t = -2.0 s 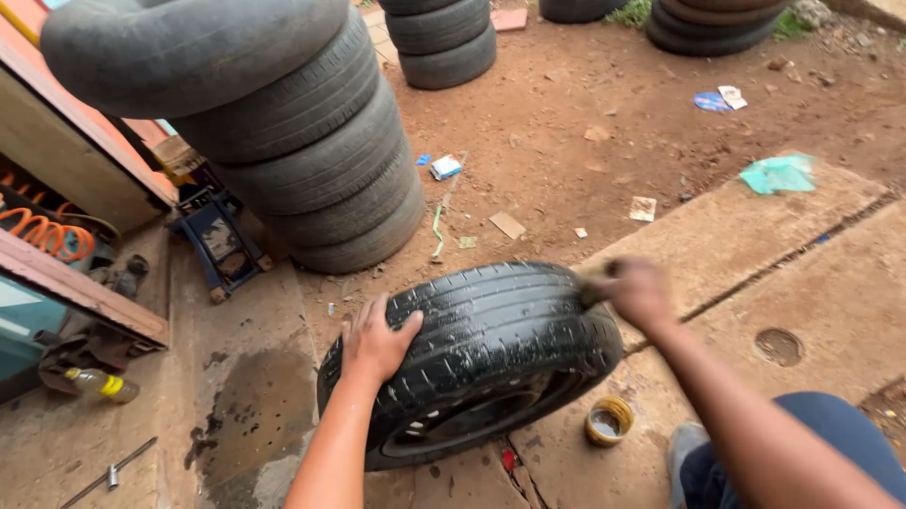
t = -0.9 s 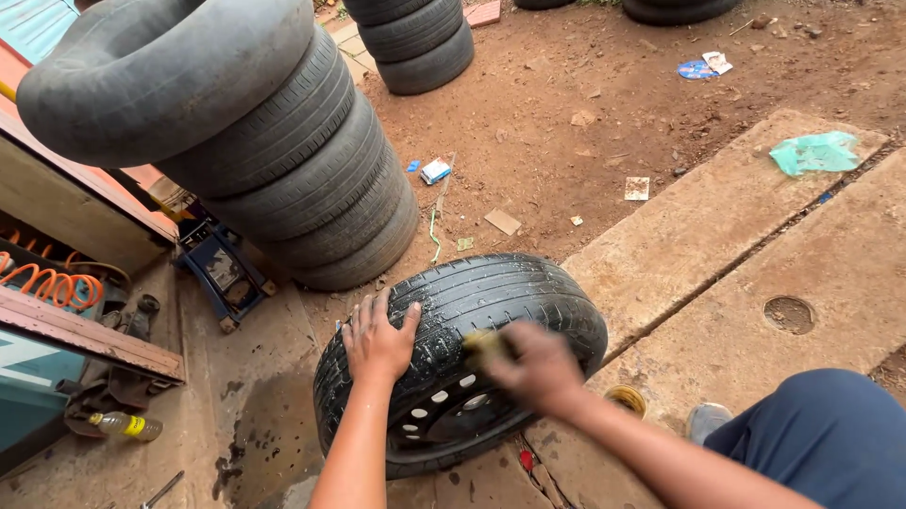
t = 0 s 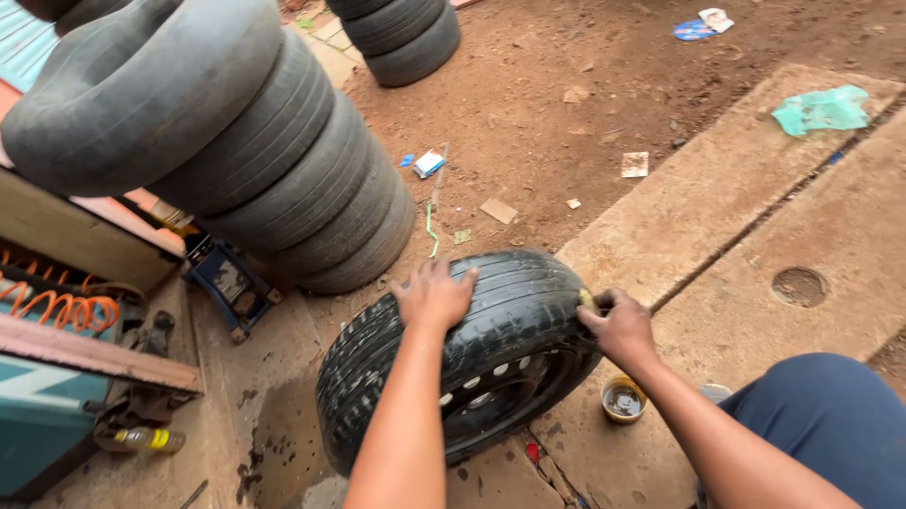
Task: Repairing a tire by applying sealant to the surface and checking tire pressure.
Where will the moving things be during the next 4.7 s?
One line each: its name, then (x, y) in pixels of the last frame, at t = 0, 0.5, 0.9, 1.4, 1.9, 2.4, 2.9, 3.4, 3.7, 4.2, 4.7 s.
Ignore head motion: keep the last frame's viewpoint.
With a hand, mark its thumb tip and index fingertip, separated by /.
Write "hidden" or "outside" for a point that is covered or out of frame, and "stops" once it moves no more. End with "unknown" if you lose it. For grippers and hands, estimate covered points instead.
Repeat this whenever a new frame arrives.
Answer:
black car tire on steel rim: (460, 362) (433, 372) (414, 389) (419, 398) (410, 394) (400, 399) (401, 400) (397, 393) (394, 397) (397, 392) (387, 396)
brush with pale bristles: (593, 303) (526, 319) (478, 317) (460, 303) (522, 285) (405, 286) (449, 294) (529, 303) (465, 371) (570, 353) (456, 340)
left hand: (475, 272)/(442, 257) (399, 308)/(366, 297) (356, 323)/(331, 325) (336, 330)/(336, 334) (328, 333)/(327, 339) (325, 335)/(327, 340) (325, 335)/(325, 339) (322, 332)/(319, 339) (322, 329)/(320, 335) (313, 327)/(313, 332) (309, 329)/(310, 332)
right hand: (579, 309)/(596, 304) (509, 333)/(523, 322) (479, 309)/(490, 316) (450, 307)/(466, 308) (515, 270)/(524, 284) (397, 276)/(416, 283) (437, 297)/(457, 299) (529, 297)/(540, 308) (454, 382)/(470, 382) (572, 341)/(574, 350) (460, 333)/(471, 341)

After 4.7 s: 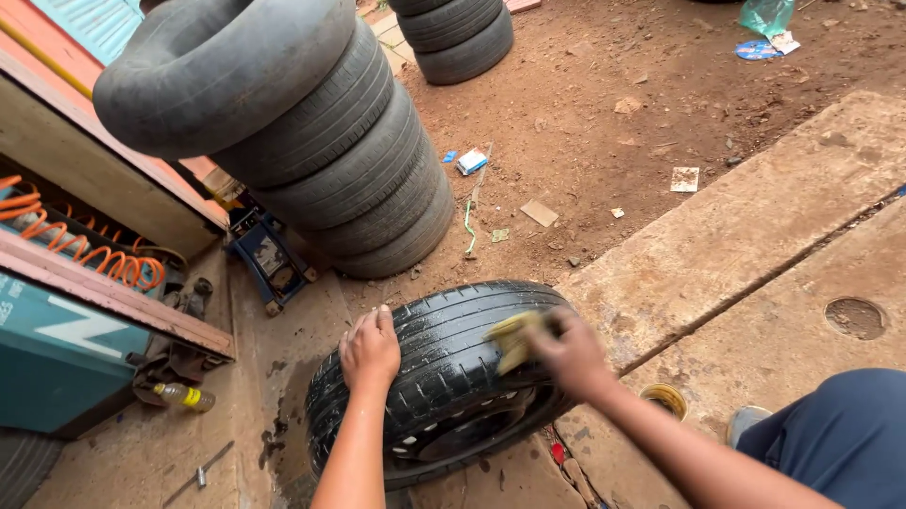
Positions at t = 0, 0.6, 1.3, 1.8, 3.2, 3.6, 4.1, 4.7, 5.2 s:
black car tire on steel rim: (446, 382) (436, 387) (393, 356) (401, 344) (490, 317) (481, 317) (483, 289) (487, 301) (462, 335)
brush with pale bristles: (522, 336) (456, 288) (501, 330) (565, 366) (520, 390) (637, 398) hidden hidden (635, 380)
left hand: (383, 306)/(379, 309) (384, 307)/(380, 312) (348, 293)/(345, 305) (359, 288)/(345, 280) (484, 250)/(453, 246) (481, 252)/(447, 246) (493, 249)/(454, 238) (495, 259)/(456, 247) (479, 279)/(443, 265)
right hand: (528, 330)/(537, 340) (455, 289)/(467, 290) (500, 342)/(514, 336) (571, 366)/(564, 375) (520, 403)/(516, 406) (639, 401)/(649, 397) (603, 414)/(605, 421) (604, 420)/(609, 425) (653, 382)/(646, 380)

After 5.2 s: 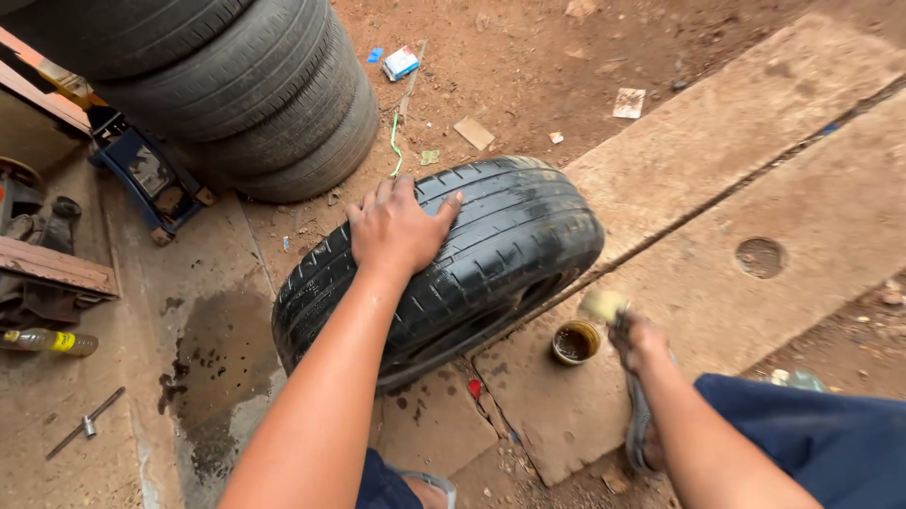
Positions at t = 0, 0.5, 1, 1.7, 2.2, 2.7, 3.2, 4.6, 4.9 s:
black car tire on steel rim: (439, 276) (430, 280) (441, 274) (442, 276) (454, 266) (445, 276) (450, 276) (457, 274) (437, 281)
brush with pale bristles: (607, 311) (543, 214) (582, 216) (623, 213) (547, 183) (429, 188) (585, 163) (600, 191) (528, 212)
left hand: (461, 198)/(407, 184) (442, 196)/(391, 179) (430, 196)/(386, 183) (407, 199)/(370, 193) (413, 196)/(377, 189) (410, 212)/(384, 197) (402, 219)/(379, 205) (398, 226)/(378, 208) (384, 226)/(363, 213)
right hand: (626, 312)/(618, 310) (576, 201)/(571, 197) (568, 216)/(575, 232) (620, 203)/(621, 213) (557, 176)/(562, 185) (431, 185)/(447, 184) (583, 150)/(588, 162) (603, 184)/(608, 198) (522, 216)/(535, 216)

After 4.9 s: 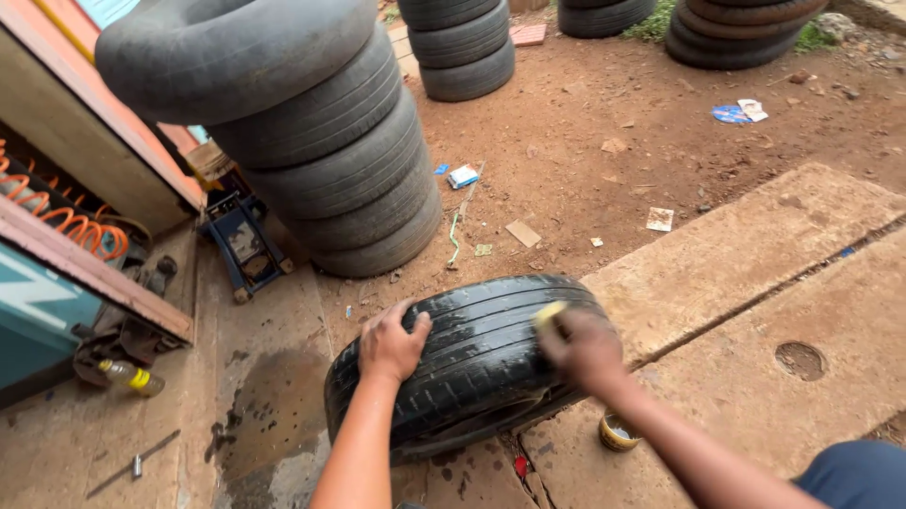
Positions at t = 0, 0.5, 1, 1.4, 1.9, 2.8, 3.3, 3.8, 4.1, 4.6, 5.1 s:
black car tire on steel rim: (464, 368) (443, 390) (432, 390) (430, 397) (429, 396) (430, 382) (428, 384) (426, 388) (423, 389) (423, 397) (417, 388)
brush with pale bristles: (552, 320) (613, 388) (538, 357) (592, 368) (578, 351) (558, 292) (534, 303) (448, 291) (571, 343) (495, 407) (650, 416)
left hand: (427, 313)/(411, 297) (383, 317)/(371, 311) (466, 306)/(430, 287) (411, 335)/(380, 313) (393, 341)/(368, 321) (382, 344)/(358, 323) (378, 344)/(353, 321) (375, 345)/(352, 323) (373, 345)/(352, 324) (370, 342)/(349, 322) (358, 340)/(343, 319)
right hand: (546, 323)/(558, 323) (616, 383)/(624, 399) (542, 356)/(544, 358) (579, 368)/(592, 378) (573, 345)/(581, 362) (554, 285)/(558, 305) (538, 298)/(546, 308) (449, 285)/(458, 292) (573, 336)/(575, 349) (492, 422)/(509, 418) (644, 412)/(661, 409)

